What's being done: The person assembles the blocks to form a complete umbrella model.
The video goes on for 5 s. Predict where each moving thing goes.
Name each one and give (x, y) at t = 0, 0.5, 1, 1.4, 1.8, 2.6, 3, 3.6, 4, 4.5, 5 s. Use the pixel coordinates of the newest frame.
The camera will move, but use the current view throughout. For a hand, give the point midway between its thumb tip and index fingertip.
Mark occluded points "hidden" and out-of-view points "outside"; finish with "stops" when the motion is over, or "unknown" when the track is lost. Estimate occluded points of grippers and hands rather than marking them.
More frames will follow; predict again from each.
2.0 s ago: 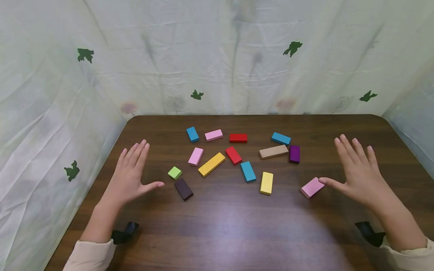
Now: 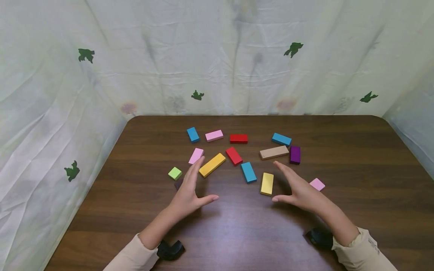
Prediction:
short pale yellow block: (267, 184) (267, 184) (267, 184) (267, 184) (267, 184) (267, 183) (267, 184) (261, 195) (259, 198) stops
left hand: (206, 177) (216, 181) (222, 181) (224, 180) (231, 177) (241, 172) (240, 172) (242, 173) (243, 174) (244, 175) (246, 177)
right hand: (267, 180) (264, 184) (262, 183) (262, 183) (262, 183) (262, 183) (262, 185) (255, 195) (252, 198) stops

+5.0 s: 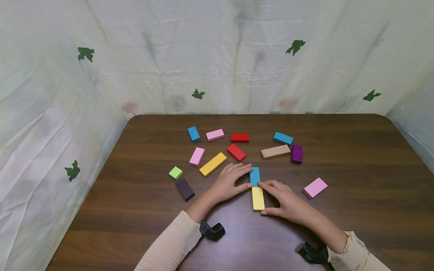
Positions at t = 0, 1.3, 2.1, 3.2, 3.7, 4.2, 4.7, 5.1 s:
left hand: (247, 176) (249, 183) (249, 186) (249, 184) (249, 184) (244, 175) (231, 161) (228, 154)

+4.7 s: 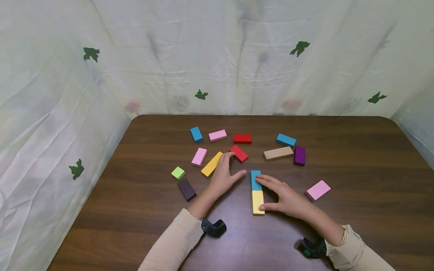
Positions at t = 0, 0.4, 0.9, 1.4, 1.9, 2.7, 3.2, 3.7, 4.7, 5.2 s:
red block: (239, 154) (239, 154) (239, 153) (248, 156) (250, 159) (254, 161) hidden hidden hidden (255, 161)
left hand: (234, 162) (230, 155) (231, 153) (239, 157) (242, 161) (246, 162) unknown

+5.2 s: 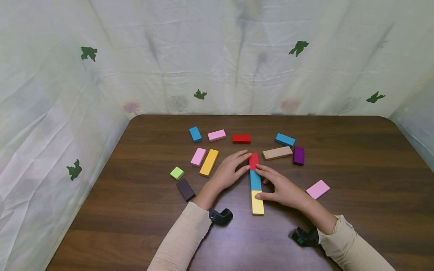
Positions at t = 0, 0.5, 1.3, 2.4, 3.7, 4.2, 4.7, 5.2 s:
long golden yellow block: (209, 163) (209, 163) (209, 163) (215, 161) (220, 158) (228, 151) (233, 148) (236, 148)
left hand: (245, 160) (233, 150) (217, 150) (210, 159) (213, 158) (221, 150) (225, 147) (228, 147)

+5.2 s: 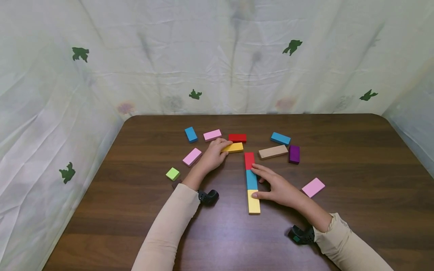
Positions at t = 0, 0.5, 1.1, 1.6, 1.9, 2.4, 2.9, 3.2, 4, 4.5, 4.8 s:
left hand: (224, 147) (228, 147) (230, 148) (230, 149) (230, 148) (236, 151) (238, 158) stops

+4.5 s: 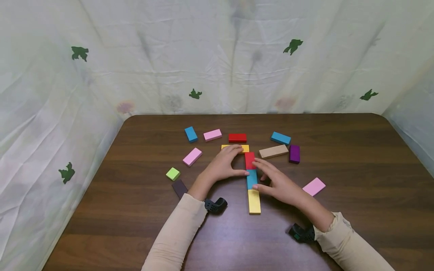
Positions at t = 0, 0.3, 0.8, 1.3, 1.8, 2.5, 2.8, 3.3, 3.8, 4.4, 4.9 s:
long tan block: (273, 151) (273, 151) (273, 151) (273, 151) (273, 152) (271, 150) (268, 148) (264, 147) stops
right hand: (245, 174) (250, 166) (258, 151) (265, 149) (268, 150) (267, 150) (264, 149) (260, 148) (257, 149) stops

